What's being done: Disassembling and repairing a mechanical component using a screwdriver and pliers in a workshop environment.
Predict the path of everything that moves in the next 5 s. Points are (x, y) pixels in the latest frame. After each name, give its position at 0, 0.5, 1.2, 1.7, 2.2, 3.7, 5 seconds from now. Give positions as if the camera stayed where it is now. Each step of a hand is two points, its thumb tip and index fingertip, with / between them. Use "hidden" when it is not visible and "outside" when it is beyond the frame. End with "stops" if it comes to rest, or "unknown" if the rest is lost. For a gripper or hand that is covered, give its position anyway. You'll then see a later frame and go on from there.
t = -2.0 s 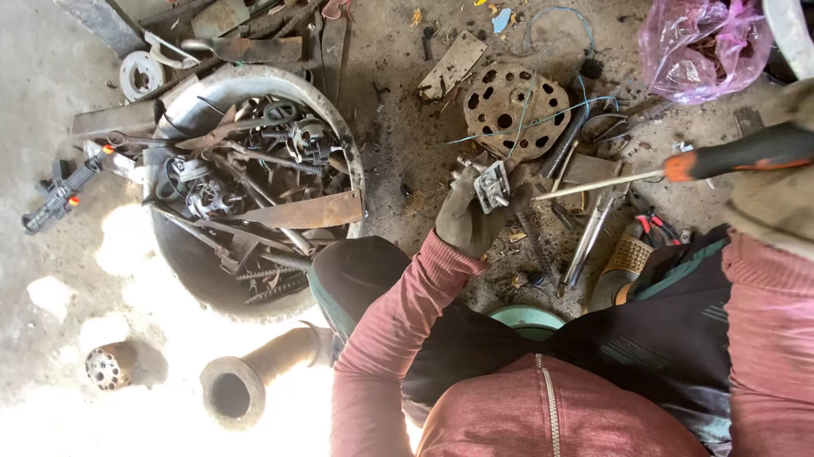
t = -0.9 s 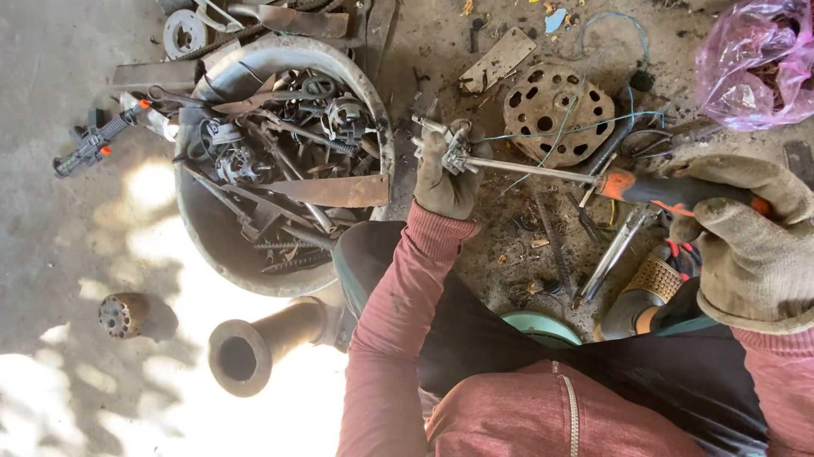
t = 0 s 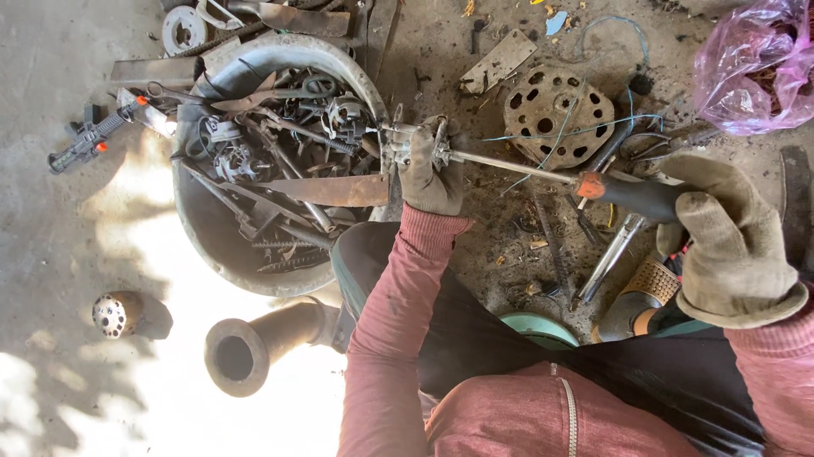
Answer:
black and orange screwdriver: (590, 185) (581, 182) (574, 181) (573, 189) (568, 188) hidden (632, 242)
small metal bracket assembly with shaft: (420, 147) (416, 148) (414, 148) (421, 149) (408, 145) (645, 176) (630, 179)
left hand: (426, 138)/(429, 130) (423, 141)/(427, 127) (424, 147)/(426, 129) (430, 144)/(439, 132) (415, 149)/(405, 117) (588, 199)/(580, 164) (576, 193)/(569, 150)
right hand: (686, 211)/(683, 187) (661, 196)/(650, 181) (651, 182)/(625, 177) (633, 183)/(620, 170) (638, 194)/(623, 185) (668, 162)/(653, 143) (655, 166)/(648, 143)

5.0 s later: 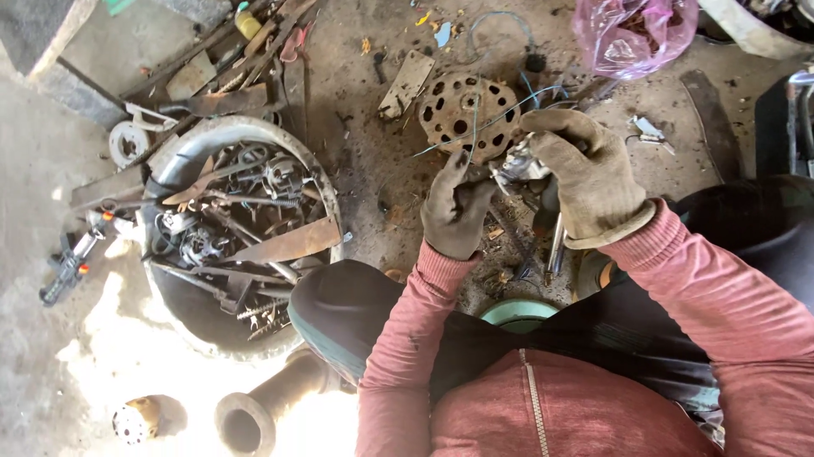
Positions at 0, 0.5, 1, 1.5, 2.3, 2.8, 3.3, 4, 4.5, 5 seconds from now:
black and orange screwdriver: (544, 218) (534, 223) (531, 232) (530, 240) (531, 233) (532, 236) (533, 238) (535, 232) (532, 241) (539, 232)
left hand: (490, 187)/(461, 155) (475, 183)/(463, 158) (493, 188)/(456, 159) (470, 181)/(447, 159) (476, 180)/(458, 148) (484, 183)/(455, 154) (478, 179)/(465, 151) (487, 182)/(466, 155) (476, 186)/(456, 164) (502, 196)/(460, 153)
right hand: (537, 146)/(525, 128) (522, 156)/(511, 137) (532, 146)/(522, 127) (526, 150)/(514, 134) (527, 149)/(515, 131) (534, 145)/(522, 130) (529, 147)/(519, 134) (530, 151)/(519, 131) (533, 156)/(526, 137) (543, 152)/(531, 129)

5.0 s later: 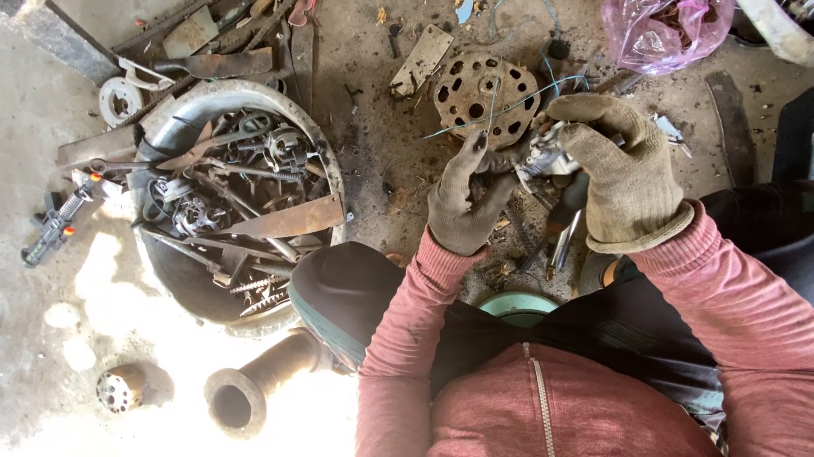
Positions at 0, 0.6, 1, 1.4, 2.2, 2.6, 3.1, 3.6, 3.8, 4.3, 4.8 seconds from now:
black and orange screwdriver: (556, 223) (552, 222) (550, 224) (548, 225) (552, 226) (552, 227) (553, 228) (554, 228) (553, 228) (568, 217) (589, 223)
small metal bracket assembly with shaft: (546, 155) (547, 152) (542, 153) (539, 156) (543, 154) (543, 153) (546, 153) (546, 152) (543, 154) (563, 141) (549, 150)
left hand: (518, 183)/(481, 134) (514, 176)/(478, 136) (509, 178)/(484, 141) (494, 171)/(480, 142) (511, 173)/(473, 130) (504, 172)/(472, 134) (498, 168)/(465, 137) (502, 170)/(468, 134) (507, 170)/(485, 136) (484, 153)/(466, 119) (502, 149)/(515, 134)
right hand: (568, 139)/(557, 114) (572, 135)/(562, 109) (565, 139)/(556, 112) (562, 141)/(551, 118) (568, 139)/(554, 114) (567, 137)/(554, 114) (566, 137)/(552, 113) (565, 138)/(555, 115) (564, 138)/(549, 115) (591, 112)/(582, 102) (561, 123)/(548, 124)

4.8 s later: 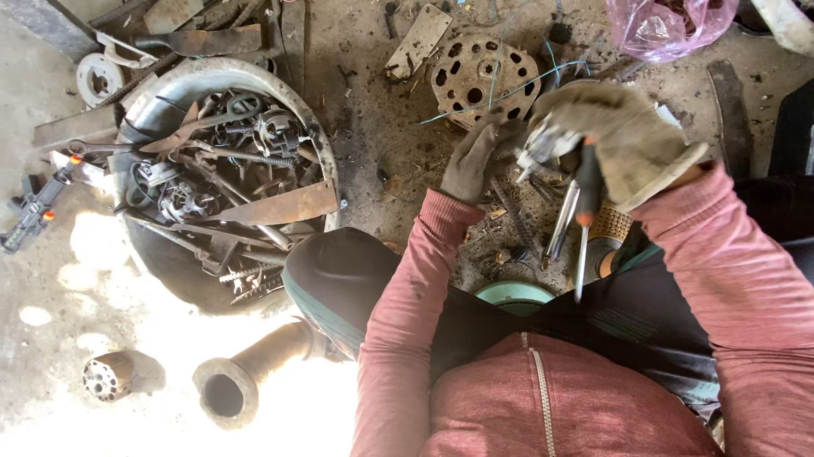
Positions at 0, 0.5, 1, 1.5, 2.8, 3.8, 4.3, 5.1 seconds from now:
black and orange screwdriver: (585, 216) (651, 147) (562, 177) (504, 215) (542, 210) (524, 215) (511, 223) (511, 214)
small metal bracket assembly with shaft: (547, 142) (489, 159) (400, 169) (336, 159) (352, 171) (350, 179) (339, 185) (363, 167)
left hand: (499, 141)/(512, 125) (442, 137)/(508, 140) (365, 143)/(404, 139) (300, 153)/(317, 126) (298, 155)/(320, 151) (284, 175)/(312, 124) (272, 180)/(297, 130) (330, 153)/(328, 121)
right hand: (560, 114)/(546, 115) (768, 49)/(728, 52) (676, 189)/(653, 150) (557, 251)/(532, 207) (586, 253)/(566, 199) (577, 235)/(544, 212) (576, 219)/(548, 251) (562, 223)/(522, 216)

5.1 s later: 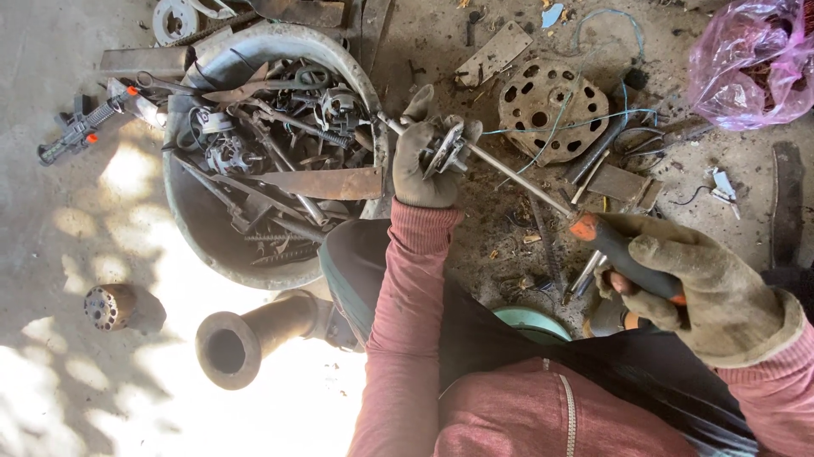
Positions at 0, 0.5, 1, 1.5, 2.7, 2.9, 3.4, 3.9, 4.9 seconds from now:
black and orange screwdriver: (584, 226) (570, 227) (574, 185) (581, 180) (595, 153) (613, 151) (612, 150) (607, 159) (599, 155)
small metal bracket assembly with shaft: (445, 149) (439, 149) (430, 146) (429, 144) (441, 139) (451, 143) (446, 144) stops
left hand: (420, 127)/(423, 96) (413, 131)/(423, 100) (401, 130)/(411, 128) (400, 128)/(416, 127) (412, 123)/(426, 113) (425, 124)/(435, 102) (421, 126)/(430, 113) (419, 126)/(432, 126) (417, 128)/(426, 127)
right hand: (641, 244)/(590, 231) (588, 262)/(586, 218) (691, 225)/(665, 189) (664, 208)/(663, 185) (682, 174)/(677, 161) (684, 178)/(682, 165) (705, 174)/(715, 150) (692, 174)/(695, 174) (691, 174)/(694, 139)

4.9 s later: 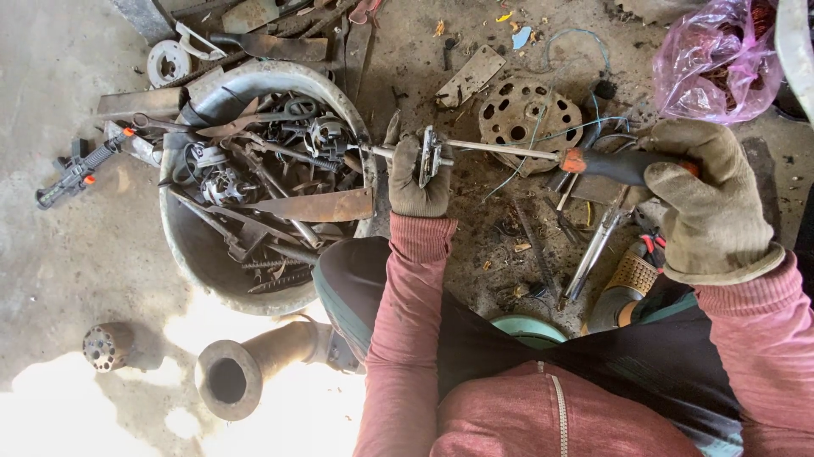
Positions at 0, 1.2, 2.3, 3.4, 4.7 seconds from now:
black and orange screwdriver: (572, 160) (576, 164) (597, 161) (570, 165) (593, 163)
left hand: (401, 146)/(410, 144) (400, 146)/(413, 129) (408, 149)/(426, 145) (395, 148)/(407, 144) (409, 148)/(415, 121)
right hand: (659, 172)/(658, 139) (665, 172)/(663, 143) (695, 185)/(710, 159) (664, 175)/(653, 151) (688, 172)/(701, 151)

